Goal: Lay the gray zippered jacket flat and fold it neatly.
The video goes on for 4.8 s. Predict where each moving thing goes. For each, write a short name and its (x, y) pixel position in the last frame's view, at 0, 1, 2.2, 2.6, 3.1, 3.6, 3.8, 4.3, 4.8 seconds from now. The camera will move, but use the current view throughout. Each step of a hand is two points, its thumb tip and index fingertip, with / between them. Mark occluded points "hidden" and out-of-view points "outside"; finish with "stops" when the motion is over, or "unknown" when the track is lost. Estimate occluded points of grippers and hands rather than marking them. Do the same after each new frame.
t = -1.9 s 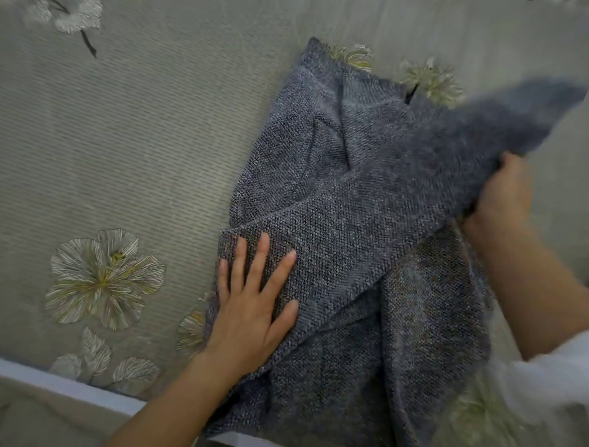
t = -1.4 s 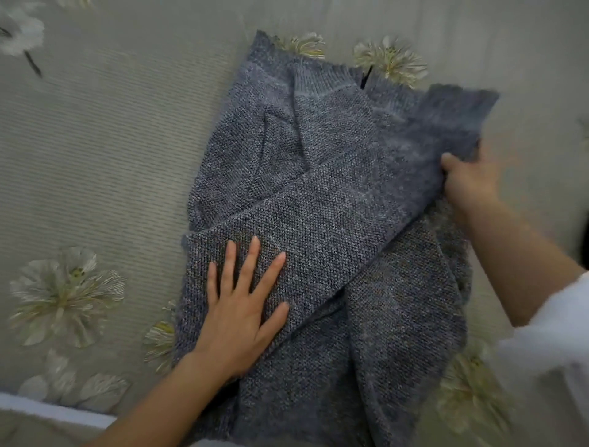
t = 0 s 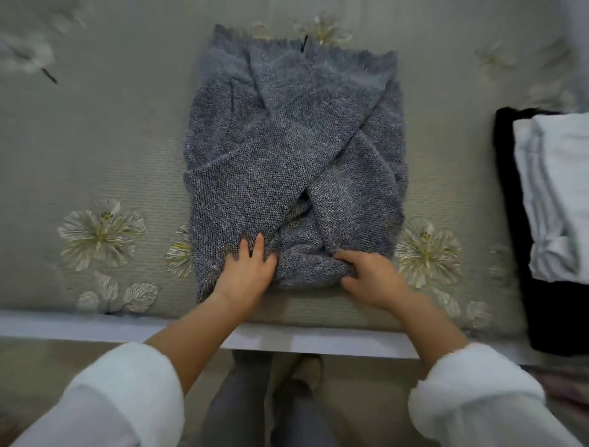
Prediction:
gray knit zippered jacket: (296, 166) (334, 171) (291, 136) (297, 158) (346, 152) outside hidden outside outside
left hand: (251, 275)/(272, 243) (234, 195)/(251, 164) (252, 180)/(243, 156) (212, 183)/(180, 171) (237, 178)/(228, 172) (532, 44)/(523, 48) outside outside outside
right hand: (343, 278)/(331, 257) (407, 191)/(404, 165) (338, 177)/(344, 159) (385, 189)/(412, 175) (401, 202)/(409, 196) outside outside outside outside

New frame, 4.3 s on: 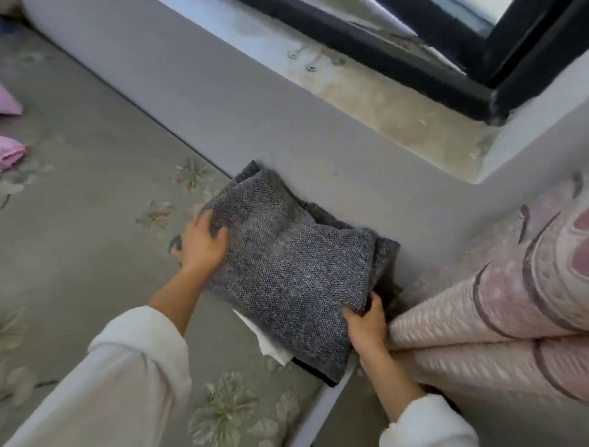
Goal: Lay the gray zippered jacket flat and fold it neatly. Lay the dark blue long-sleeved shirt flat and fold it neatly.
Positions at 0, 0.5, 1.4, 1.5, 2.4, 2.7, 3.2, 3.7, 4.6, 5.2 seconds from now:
gray knit zippered jacket: (290, 267) (282, 267) (291, 253) stops
left hand: (226, 225)/(217, 210) (272, 286)/(258, 261) outside outside unknown
right hand: (342, 305)/(366, 288) (310, 332)/(314, 285) outside outside unknown

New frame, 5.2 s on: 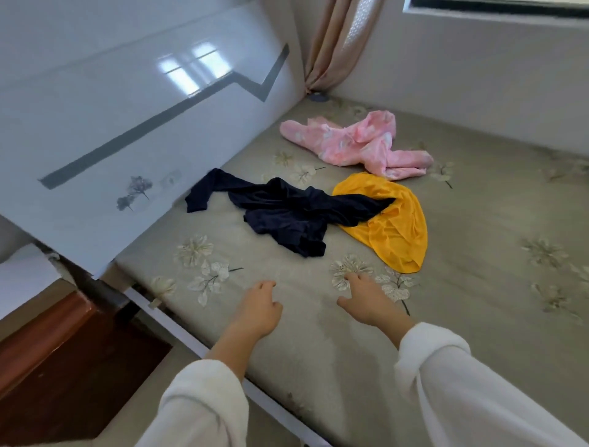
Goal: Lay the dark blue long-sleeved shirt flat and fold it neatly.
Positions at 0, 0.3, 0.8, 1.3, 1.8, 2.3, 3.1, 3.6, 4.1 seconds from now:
dark blue long-sleeved shirt: (290, 212) (290, 212) (286, 207) (283, 213) (286, 218) (329, 247) (357, 244) (368, 223) (364, 253)
left hand: (277, 299)/(274, 278) (259, 270)/(260, 259) (261, 232)/(265, 216) (259, 232)/(261, 233) (277, 208)/(278, 210) (308, 228)/(296, 201) (382, 91)/(399, 103) (307, 90)/(311, 115) (304, 137)/(315, 127)
right hand: (337, 296)/(346, 274) (306, 263)/(317, 251) (290, 235)/(306, 218) (300, 251)/(303, 252) (281, 231)/(286, 221) (302, 187)/(320, 194) (336, 210)/(355, 208) (417, 231)/(442, 226) (563, 220)/(569, 231)

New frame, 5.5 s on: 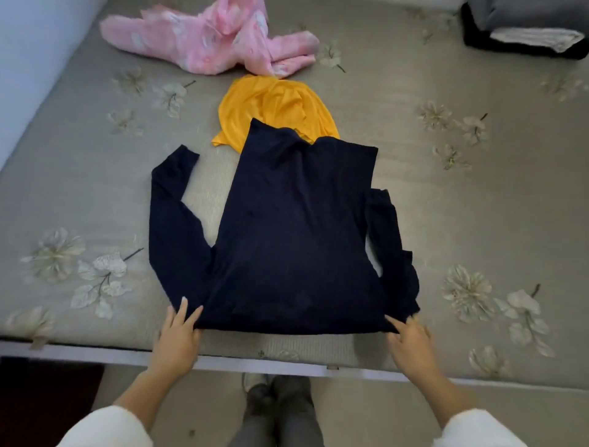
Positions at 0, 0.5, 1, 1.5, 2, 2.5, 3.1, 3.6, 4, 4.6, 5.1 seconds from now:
dark blue long-sleeved shirt: (294, 235) (298, 240) (302, 237) (299, 239) (310, 235) (329, 241) (330, 233) (298, 231) (293, 235) (297, 223) (305, 205)
left hand: (196, 325)/(197, 301) (284, 329)/(286, 298) (329, 330)/(315, 296) (328, 331)/(315, 297) (337, 322)/(317, 299) (401, 327)/(406, 296) (391, 327)/(383, 292) (339, 339)/(346, 315) (298, 309)/(298, 314) (274, 179)/(267, 165) (272, 177)/(264, 164)
right hand: (391, 331)/(385, 311) (403, 303)/(406, 297) (373, 277)/(369, 276) (383, 222)/(388, 221) (498, 239)/(493, 243) (479, 270)/(487, 275) (520, 271)/(524, 266) (343, 264)/(343, 257) (326, 285)/(341, 276) (349, 180)/(351, 180) (387, 160)/(390, 161)

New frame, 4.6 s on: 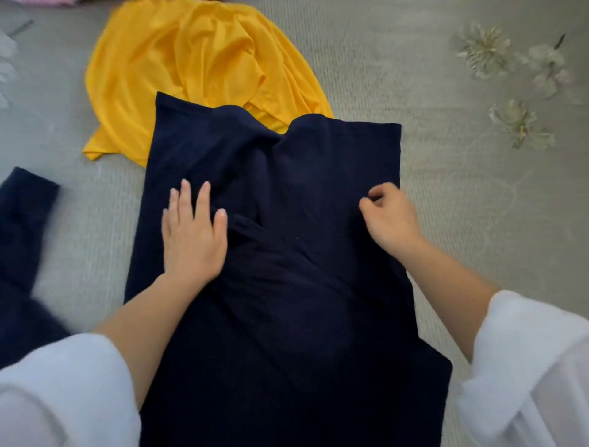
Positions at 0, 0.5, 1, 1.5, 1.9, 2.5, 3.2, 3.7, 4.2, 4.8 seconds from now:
dark blue long-sleeved shirt: (276, 295) (286, 253) (268, 257) (257, 321) (232, 360) (198, 389) (264, 360) (260, 354) (268, 347) (266, 355)
left hand: (219, 213)/(203, 185) (215, 210)/(197, 182) (215, 211)/(199, 184) (168, 252)/(155, 215) outside outside outside/(207, 393) (184, 438)/(177, 390) (185, 439)/(176, 390) (176, 444)/(157, 398)
right hand: (364, 196)/(366, 193) (422, 142)/(428, 143) (275, 178)/(285, 149) (233, 356)/(239, 313) (112, 436)/(136, 376) outside/(114, 401) (315, 371)/(317, 355) (281, 278)/(274, 279) (311, 291)/(343, 268) (356, 253)/(358, 235)

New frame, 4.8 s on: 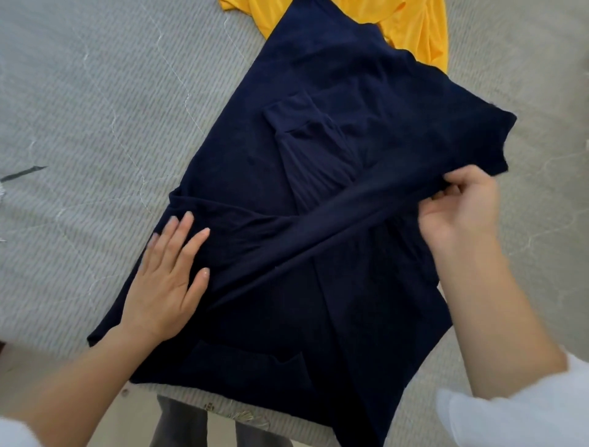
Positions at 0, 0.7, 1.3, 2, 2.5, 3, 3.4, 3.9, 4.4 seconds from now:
dark blue long-sleeved shirt: (313, 230) (319, 226) (318, 223) (304, 253) (303, 266) (304, 291) (294, 314) (331, 224) (328, 214)
left hand: (206, 267)/(202, 228) (179, 186)/(171, 185) (228, 307)/(234, 279) (156, 425)/(161, 397) (140, 386)/(143, 370) (184, 397)/(129, 385) outside/(149, 442) (257, 78)/(244, 54) (268, 219)/(265, 187)
right hand: (432, 178)/(443, 162) (478, 179)/(478, 166) (344, 263)/(335, 238) outside/(291, 445) outside/(326, 397) outside/(355, 437) outside (494, 207)/(478, 202) (376, 221)/(380, 192)

